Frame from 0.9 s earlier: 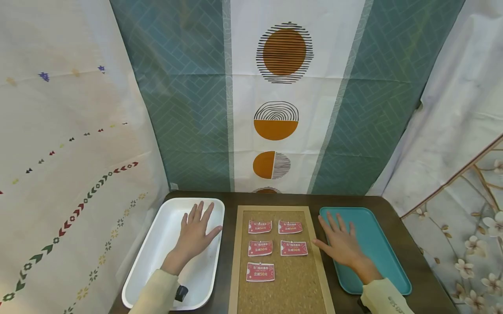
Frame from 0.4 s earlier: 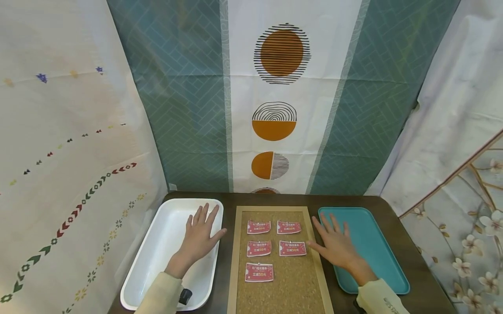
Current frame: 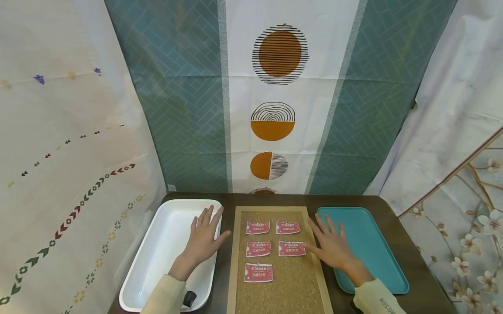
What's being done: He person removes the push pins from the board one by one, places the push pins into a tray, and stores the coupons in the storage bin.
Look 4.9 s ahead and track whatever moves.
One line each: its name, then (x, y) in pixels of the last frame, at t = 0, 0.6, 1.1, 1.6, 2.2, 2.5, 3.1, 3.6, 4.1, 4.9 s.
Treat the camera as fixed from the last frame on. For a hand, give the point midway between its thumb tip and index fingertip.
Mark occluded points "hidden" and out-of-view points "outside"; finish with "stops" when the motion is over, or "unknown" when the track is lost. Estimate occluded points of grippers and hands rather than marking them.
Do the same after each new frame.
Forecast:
left hand: (223, 220) (229, 222) (233, 226) (239, 230) (246, 238) (250, 243) (249, 252) (246, 258) (248, 264) (248, 269)
right hand: (305, 232) (298, 234) (293, 236) (286, 240) (274, 248) (268, 251) (262, 256) (258, 263) stops

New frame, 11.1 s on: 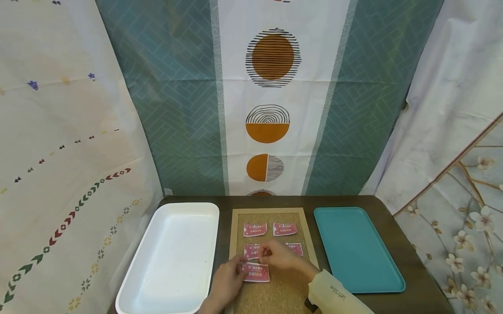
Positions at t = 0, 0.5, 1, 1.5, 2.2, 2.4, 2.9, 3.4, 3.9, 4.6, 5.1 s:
pink coupon: (256, 273) (255, 268) (251, 258) (243, 253) (231, 245) (230, 243) (222, 241) (211, 242) (204, 245) (199, 248) (198, 251)
small push pin: (260, 261) (265, 257) (270, 253) (277, 250) (289, 248) (291, 247) (300, 244) (307, 243) (317, 245) (326, 248) (331, 252)
left hand: (244, 268) (242, 262) (238, 255) (231, 251) (219, 245) (216, 243) (208, 243) (197, 244) (189, 246) (185, 247) (186, 249)
right hand: (258, 261) (262, 257) (269, 254) (275, 251) (287, 250) (289, 249) (297, 245) (306, 244) (315, 247) (325, 248) (328, 251)

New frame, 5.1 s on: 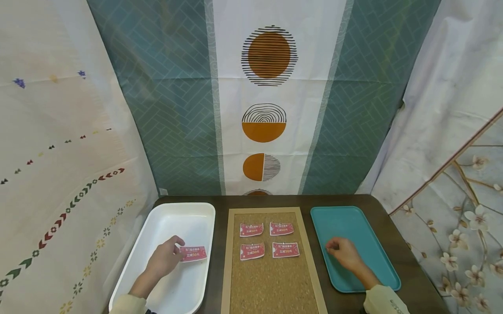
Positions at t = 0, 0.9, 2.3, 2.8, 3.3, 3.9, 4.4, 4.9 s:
left hand: (181, 250) (182, 253) (211, 238) (220, 240) (228, 240) (235, 242) (241, 247) (241, 249)
right hand: (325, 251) (325, 251) (284, 239) (279, 238) (271, 241) (261, 241) (257, 244) (251, 244)

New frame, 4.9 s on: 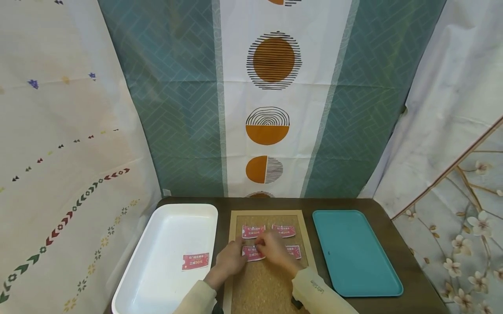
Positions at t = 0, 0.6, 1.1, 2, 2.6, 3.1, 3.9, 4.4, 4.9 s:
pink coupon: (252, 254) (252, 254) (252, 254) (252, 254) (252, 254) (252, 254) (253, 250) (249, 242) (245, 234)
small push pin: (255, 245) (255, 245) (254, 245) (254, 245) (254, 245) (253, 244) (259, 242) (265, 241) (273, 242)
left hand: (243, 250) (244, 252) (243, 253) (243, 254) (243, 254) (243, 254) (243, 247) (239, 238) (236, 231)
right hand: (253, 246) (252, 247) (251, 247) (251, 248) (251, 246) (251, 248) (256, 243) (263, 241) (270, 243)

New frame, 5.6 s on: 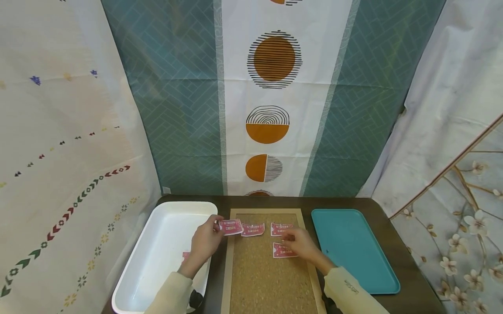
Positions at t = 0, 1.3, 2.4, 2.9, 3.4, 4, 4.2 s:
pink coupon: (230, 228) (206, 231) (198, 247) (198, 249) (199, 247) stops
small push pin: (283, 240) (302, 238) (321, 240) (325, 243) hidden hidden hidden
left hand: (220, 226) (194, 232) (187, 247) (185, 249) (183, 246) (200, 228) (208, 225)
right hand: (280, 242) (299, 239) (319, 240) (322, 245) (322, 243) (302, 234) (294, 234)

